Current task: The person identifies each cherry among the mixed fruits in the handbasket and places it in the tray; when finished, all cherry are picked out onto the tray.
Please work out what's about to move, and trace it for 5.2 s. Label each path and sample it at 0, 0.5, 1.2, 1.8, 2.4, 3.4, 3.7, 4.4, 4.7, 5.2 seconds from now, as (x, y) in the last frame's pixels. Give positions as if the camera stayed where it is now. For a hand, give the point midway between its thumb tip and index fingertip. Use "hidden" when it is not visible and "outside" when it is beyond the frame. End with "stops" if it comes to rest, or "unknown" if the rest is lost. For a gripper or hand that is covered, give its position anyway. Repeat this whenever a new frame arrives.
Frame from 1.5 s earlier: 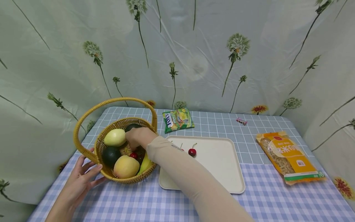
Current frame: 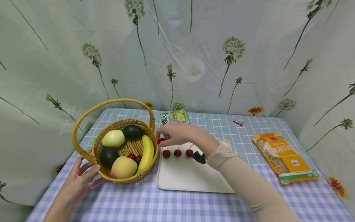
red cherry: (160, 141) (191, 142) (203, 152) stops
right hand: (156, 145) (188, 146) (200, 155) (198, 156) (197, 157) (199, 155) (199, 151) (167, 143) (149, 144) (128, 150)

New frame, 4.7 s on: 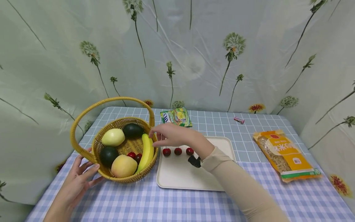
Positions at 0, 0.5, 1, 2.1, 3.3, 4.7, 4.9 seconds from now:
red cherry: (131, 155) (131, 155) (131, 155) (130, 155) hidden (150, 139) (156, 138)
right hand: (149, 143) (127, 149) (117, 151) (126, 158) (130, 158) (146, 142) (152, 142)

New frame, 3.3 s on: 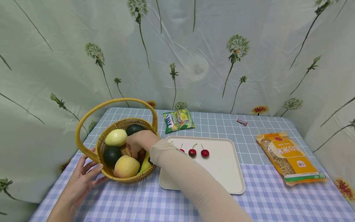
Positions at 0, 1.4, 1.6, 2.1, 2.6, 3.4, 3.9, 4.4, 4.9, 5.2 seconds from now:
red cherry: hidden (153, 140) (159, 138) (182, 138) (204, 139) (217, 152) stops
right hand: (133, 159) (149, 142) (155, 143) (178, 141) (201, 142) (214, 155) (213, 156) (215, 156) (214, 150) (201, 144)

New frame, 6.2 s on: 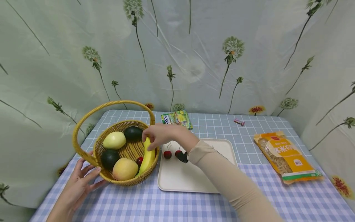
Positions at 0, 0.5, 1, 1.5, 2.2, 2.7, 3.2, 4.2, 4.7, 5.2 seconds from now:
red cherry: (140, 161) (140, 161) hidden hidden hidden hidden hidden hidden (142, 150) (163, 143)
right hand: (143, 147) (132, 156) (134, 162) (136, 164) (139, 163) (138, 162) (139, 160) (135, 162) (139, 155) (160, 148)

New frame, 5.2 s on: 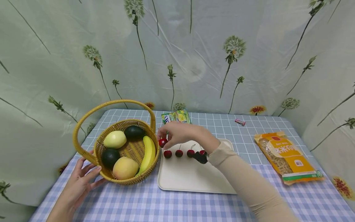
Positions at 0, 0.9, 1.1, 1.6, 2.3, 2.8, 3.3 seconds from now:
red cherry: (163, 142) (206, 142) (213, 143) (224, 146) (227, 153) stops
right hand: (160, 147) (204, 146) (210, 147) (220, 150) (224, 157) stops

